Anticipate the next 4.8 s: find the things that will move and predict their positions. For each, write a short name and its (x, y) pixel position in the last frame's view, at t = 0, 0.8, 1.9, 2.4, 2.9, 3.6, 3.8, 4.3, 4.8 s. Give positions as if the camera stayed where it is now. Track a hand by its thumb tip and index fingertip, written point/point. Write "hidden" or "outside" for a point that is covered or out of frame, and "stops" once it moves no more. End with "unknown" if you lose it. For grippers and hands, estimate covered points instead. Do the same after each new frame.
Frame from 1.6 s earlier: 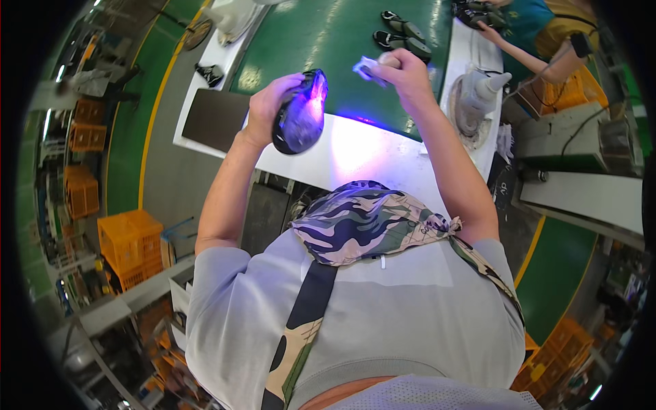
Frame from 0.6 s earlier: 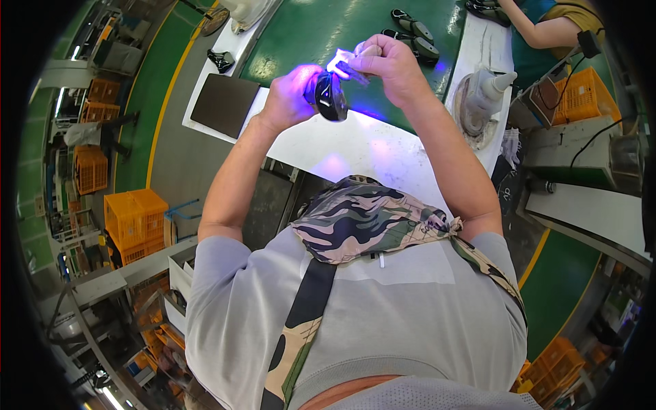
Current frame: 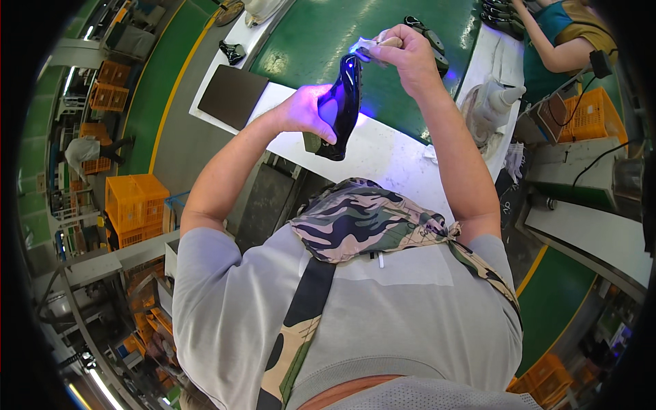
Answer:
small brush with white cloth: (371, 47) (358, 80) (388, 135) (445, 110) (429, 119) (299, 127) (278, 145) (257, 172) (294, 156)
glossy black shoe on green last: (339, 108) (332, 121) (336, 127) (361, 100) (360, 112) (249, 162) (210, 206) (198, 341) hidden
left hand: (334, 140)/(344, 106) (333, 132)/(344, 113) (324, 121)/(335, 114) (336, 90)/(360, 82) (343, 103)/(356, 93) (263, 166)/(246, 155) (215, 208)/(206, 200) (187, 340)/(189, 336) (212, 331)/(206, 334)
right hand: (374, 49)/(382, 43) (364, 84)/(372, 77) (387, 141)/(399, 131) (449, 113)/(456, 111) (433, 114)/(441, 114) (300, 121)/(304, 117) (275, 136)/(277, 134) (255, 165)/(256, 161) (289, 149)/(294, 146)

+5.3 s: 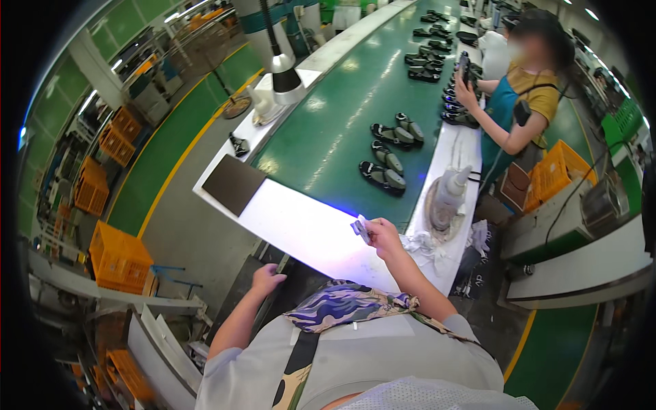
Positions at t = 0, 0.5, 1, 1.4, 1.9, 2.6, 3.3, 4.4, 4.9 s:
small brush with white cloth: (362, 229) (405, 236) (383, 219) (400, 235) (415, 243) (416, 196) (359, 155) (375, 173) (334, 196)
glossy black shoe on green last: (381, 176) (381, 176) (381, 176) (381, 176) (376, 182) (348, 151) (312, 188) (347, 220) (321, 228)
left hand: (284, 278)/(276, 267) (336, 266)/(335, 252) (322, 226)/(319, 224) (368, 180)/(363, 192) (387, 184)/(387, 188) (339, 158)/(351, 144) (326, 181)/(326, 160) (337, 243)/(343, 222) (320, 243)/(328, 225)
right hand: (365, 221)/(370, 225) (412, 233)/(415, 235) (390, 215)/(393, 217) (407, 232)/(410, 234) (422, 241)/(424, 244) (422, 195)/(424, 196) (361, 154)/(370, 153) (377, 175)/(383, 171) (338, 199)/(346, 193)

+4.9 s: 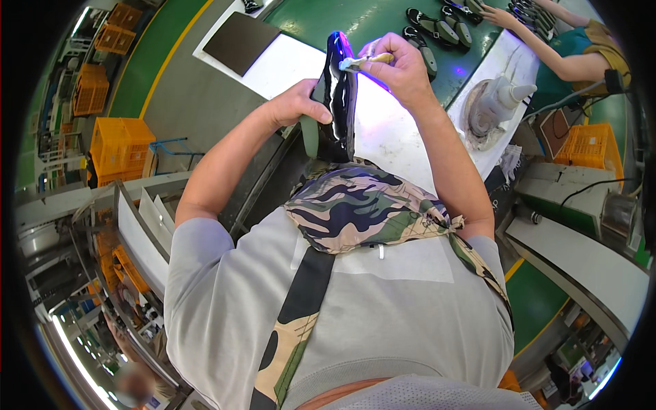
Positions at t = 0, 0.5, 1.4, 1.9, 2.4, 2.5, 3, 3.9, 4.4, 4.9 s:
small brush with white cloth: (361, 61) (295, 95) (238, 111) (246, 108) (313, 94) (324, 90) (403, 105) (439, 133) (376, 32) (355, 26)
glossy black shoe on green last: (335, 99) (262, 97) (195, 141) (155, 208) (151, 304) (159, 285) hidden hidden hidden hidden
glossy black shoe on green last: (422, 51) (422, 51) (422, 51) (422, 51) (422, 51) (422, 51) (422, 51) (377, 34) (295, 27) (309, 57)
left hand: (329, 119)/(344, 97) (253, 102)/(266, 90) (213, 138)/(199, 134) (151, 207)/(150, 206) (145, 306)/(142, 306) (144, 274)/(142, 279) (303, 77)/(301, 84) (356, 30)/(378, 32) (314, 48)/(311, 13) (317, 55)/(317, 26)
right hand: (366, 66)/(378, 61) (301, 98)/(309, 86) (238, 107)/(243, 101) (244, 101)/(247, 96) (315, 85)/(321, 82) (330, 81)/(337, 80) (412, 104)/(417, 108) (448, 132)/(452, 135) (380, 33)/(391, 32) (368, 27)/(374, 23)

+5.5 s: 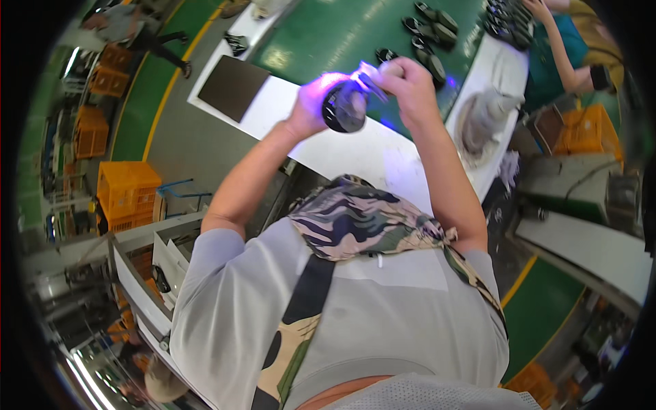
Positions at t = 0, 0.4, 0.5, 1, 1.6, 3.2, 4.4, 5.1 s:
small brush with white cloth: (372, 79) (384, 69) (386, 65) (374, 84) (377, 134) (292, 141) (462, 181) (483, 134)
glossy black shoe on green last: (344, 106) (358, 114) (357, 119) (350, 134) (342, 134) (115, 264) hidden hidden
glossy black shoe on green last: (387, 56) (387, 56) (387, 56) (387, 56) (387, 56) (387, 56) (409, 79) (395, 48)
left hand: (354, 109)/(351, 83) (350, 150)/(361, 115) (350, 152)/(363, 119) (347, 143)/(360, 127) (334, 130)/(345, 121) (102, 265)/(108, 260) (415, 72)/(411, 86) (352, 60)/(372, 59)
right hand: (377, 79)/(384, 74) (385, 69)/(394, 66) (387, 65)/(395, 61) (379, 87)/(387, 83) (381, 138)/(389, 129) (292, 133)/(294, 131) (468, 182)/(471, 185) (486, 136)/(488, 137)

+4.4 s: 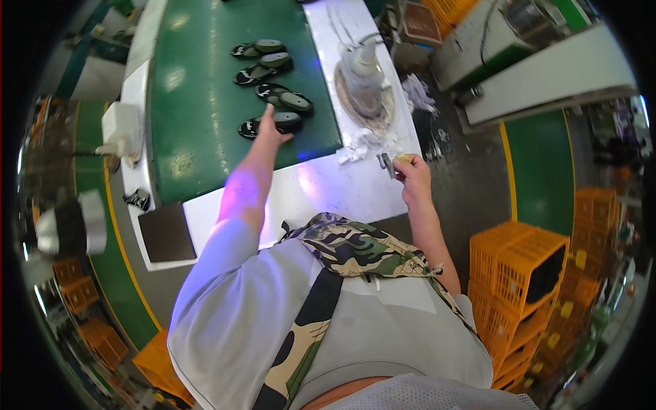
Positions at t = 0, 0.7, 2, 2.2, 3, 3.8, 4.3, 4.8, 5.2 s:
small brush with white cloth: (390, 164) (372, 99) (387, 112) (370, 106) (284, 160) (243, 168) (246, 188) (246, 238) (253, 269)
glossy black shoe on green last: (270, 125) (224, 148) (256, 180) (273, 200) (283, 228) (274, 232) (288, 257) (263, 281) (240, 304)
left hand: (272, 103)/(280, 113) (213, 166)/(228, 142) (291, 176)/(271, 140) (297, 179)/(280, 145) (274, 189)/(259, 175) (290, 244)/(276, 218) (299, 259)/(290, 237) (271, 271)/(266, 248) (244, 290)/(240, 268)
right hand: (396, 160)/(400, 159) (376, 99)/(378, 97) (388, 112)/(395, 111) (375, 106)/(375, 106) (286, 155)/(287, 142) (247, 167)/(248, 157) (250, 184)/(249, 175) (248, 237)/(247, 227) (257, 266)/(252, 257)

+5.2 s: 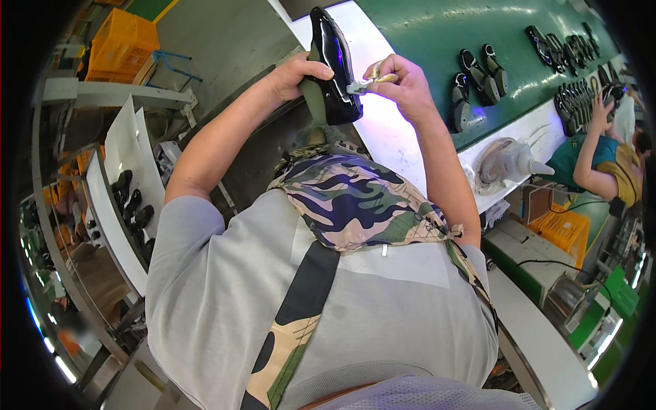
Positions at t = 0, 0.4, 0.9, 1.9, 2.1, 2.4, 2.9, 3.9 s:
small brush with white cloth: (367, 83) (351, 68) (317, 59) (363, 77) (375, 81) (420, 110) (472, 179) (489, 158)
glossy black shoe on green last: (332, 69) (285, 60) (242, 56) hidden hidden hidden hidden hidden
glossy black shoe on green last: (460, 100) (460, 100) (460, 100) (460, 100) (460, 100) (460, 100) (460, 100) (458, 58)
left hand: (329, 74)/(344, 68) (282, 61)/(293, 50) (264, 72)/(250, 53) unknown
right hand: (373, 87)/(385, 81) (355, 66)/(364, 62) (321, 51)/(326, 47) (370, 71)/(374, 70) (379, 75)/(386, 78) (429, 106)/(431, 112) (479, 181)/(478, 182) (497, 162)/(498, 164)

